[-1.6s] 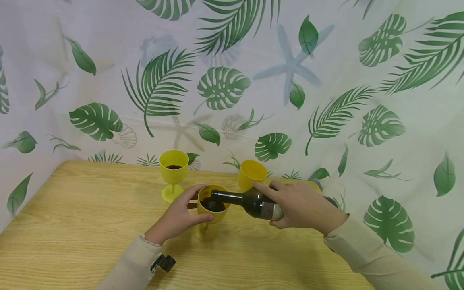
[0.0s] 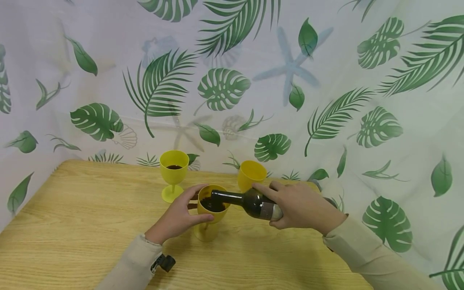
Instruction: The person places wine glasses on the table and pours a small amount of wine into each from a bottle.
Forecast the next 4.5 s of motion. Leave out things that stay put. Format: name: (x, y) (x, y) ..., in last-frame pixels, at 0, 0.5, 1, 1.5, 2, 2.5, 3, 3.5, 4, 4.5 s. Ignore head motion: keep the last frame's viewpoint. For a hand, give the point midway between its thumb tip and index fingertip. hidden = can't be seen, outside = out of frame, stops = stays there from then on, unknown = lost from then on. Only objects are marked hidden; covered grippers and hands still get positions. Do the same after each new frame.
dark green wine bottle: (276, 206) (275, 206) (273, 211) (265, 214) (268, 205) (277, 194) (294, 191) (306, 191) (305, 196) (304, 197)
right hand: (267, 200) (266, 200) (264, 202) (259, 203) (264, 191) (280, 179) (298, 178) (310, 179) (307, 184) (305, 186)

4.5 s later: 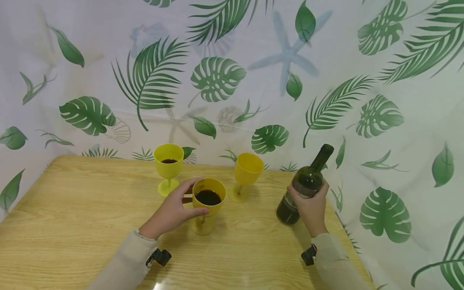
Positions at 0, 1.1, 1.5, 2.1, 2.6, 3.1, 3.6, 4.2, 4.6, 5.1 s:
golden yellow plastic goblet: (207, 206) (209, 206) (211, 204) (214, 185) (211, 174) stops
left hand: (217, 190) (217, 191) (219, 188) (223, 171) (220, 161) (219, 159) (219, 160) (215, 166) (215, 181) (241, 185)

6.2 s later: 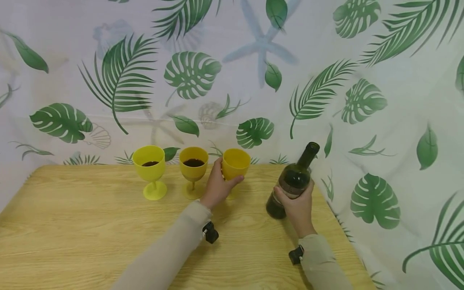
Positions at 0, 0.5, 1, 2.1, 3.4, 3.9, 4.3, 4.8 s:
dark green wine bottle: (290, 184) (291, 185) (291, 184) (279, 194) (263, 200) (262, 204) (260, 204) (259, 202)
golden yellow plastic goblet: (234, 172) (232, 189) (211, 209) (193, 208) stops
left hand: (241, 164) (239, 180) (218, 198) (198, 191) stops
right hand: (291, 177) (291, 177) (290, 175) (279, 184) (261, 188) (258, 192) stops

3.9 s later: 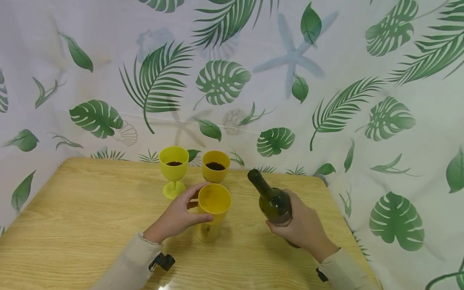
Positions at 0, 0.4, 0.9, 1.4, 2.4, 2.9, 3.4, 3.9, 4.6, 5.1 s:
dark green wine bottle: (280, 213) (278, 213) (278, 211) (277, 207) (279, 202) (278, 200) (278, 199) (277, 197) stops
right hand: (277, 201) (275, 202) (275, 201) (272, 199) (273, 194) (272, 194) (273, 195) (272, 192) stops

